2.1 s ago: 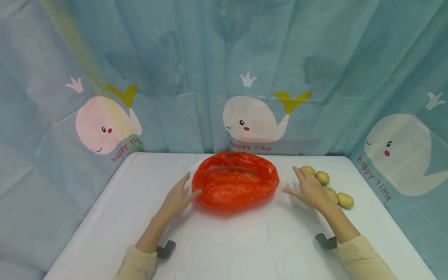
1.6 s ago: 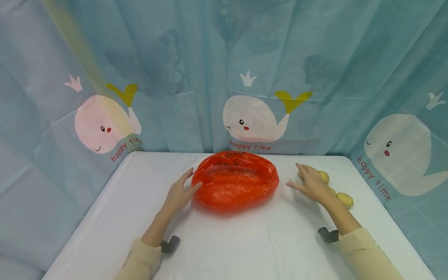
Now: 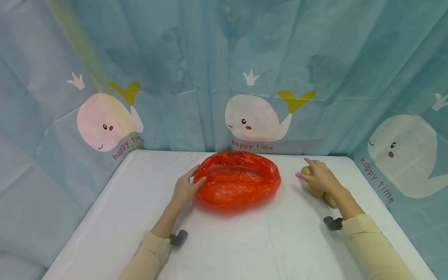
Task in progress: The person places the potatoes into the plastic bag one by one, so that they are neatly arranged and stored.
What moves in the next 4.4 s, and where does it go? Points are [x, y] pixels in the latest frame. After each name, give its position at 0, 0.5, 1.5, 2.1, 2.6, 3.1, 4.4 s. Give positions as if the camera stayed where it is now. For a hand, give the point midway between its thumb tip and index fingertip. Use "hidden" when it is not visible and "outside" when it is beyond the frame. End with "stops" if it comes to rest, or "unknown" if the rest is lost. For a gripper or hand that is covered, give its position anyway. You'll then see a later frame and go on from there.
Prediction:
yellow potato: [307, 172] [307, 172] [308, 172] [307, 172] [307, 171] [305, 168] [287, 158]
right hand: [298, 167] [301, 167] [304, 172] [305, 173] [304, 172] [302, 168] [282, 159]

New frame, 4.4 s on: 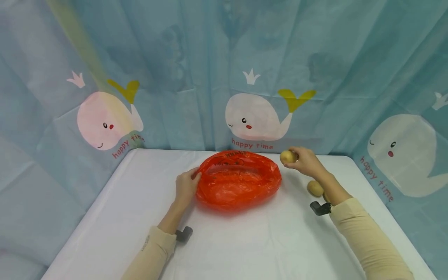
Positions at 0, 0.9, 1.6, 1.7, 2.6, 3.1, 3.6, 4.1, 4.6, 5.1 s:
yellow potato: [288, 157] [264, 155] [241, 161] [239, 162] [224, 171] [221, 174] stops
right hand: [283, 159] [258, 157] [235, 163] [232, 164] [216, 172] [214, 174] [215, 174] [222, 169] [231, 161] [244, 157]

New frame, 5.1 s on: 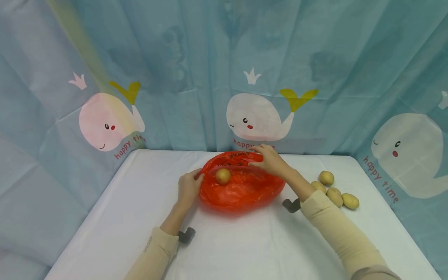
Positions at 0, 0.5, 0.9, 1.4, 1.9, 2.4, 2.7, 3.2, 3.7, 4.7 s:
right hand: [245, 158] [260, 155] [270, 154] [283, 153] [295, 154] [306, 160] [313, 166] [322, 171] [324, 175] [323, 176]

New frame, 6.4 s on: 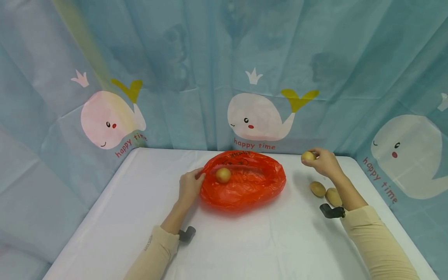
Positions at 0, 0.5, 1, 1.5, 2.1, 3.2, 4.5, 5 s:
yellow potato: [308, 158] [297, 154] [290, 152] [283, 154] [275, 156] [253, 165] [238, 173] [237, 173]
right hand: [303, 157] [291, 154] [284, 153] [278, 154] [268, 157] [245, 167] [231, 175] [230, 175]

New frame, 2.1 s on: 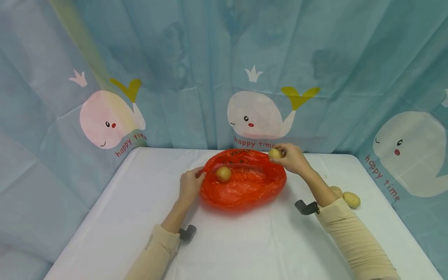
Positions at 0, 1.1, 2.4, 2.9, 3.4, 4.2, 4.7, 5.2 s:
yellow potato: [275, 155] [253, 164] [239, 172] stops
right hand: [268, 155] [245, 166] [231, 174] [230, 174] [230, 174] [239, 170] [250, 167] [267, 163]

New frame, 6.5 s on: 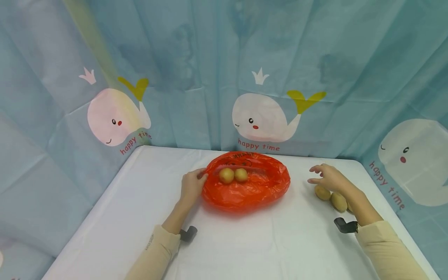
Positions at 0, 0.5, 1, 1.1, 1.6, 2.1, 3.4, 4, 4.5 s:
yellow potato: [323, 192] [323, 192] [322, 192] [322, 192] [321, 191] [320, 189] [302, 167] [289, 163] [277, 162]
right hand: [306, 178] [314, 186] [316, 191] [316, 192] [316, 192] [314, 189] [296, 168] [283, 164] [271, 163]

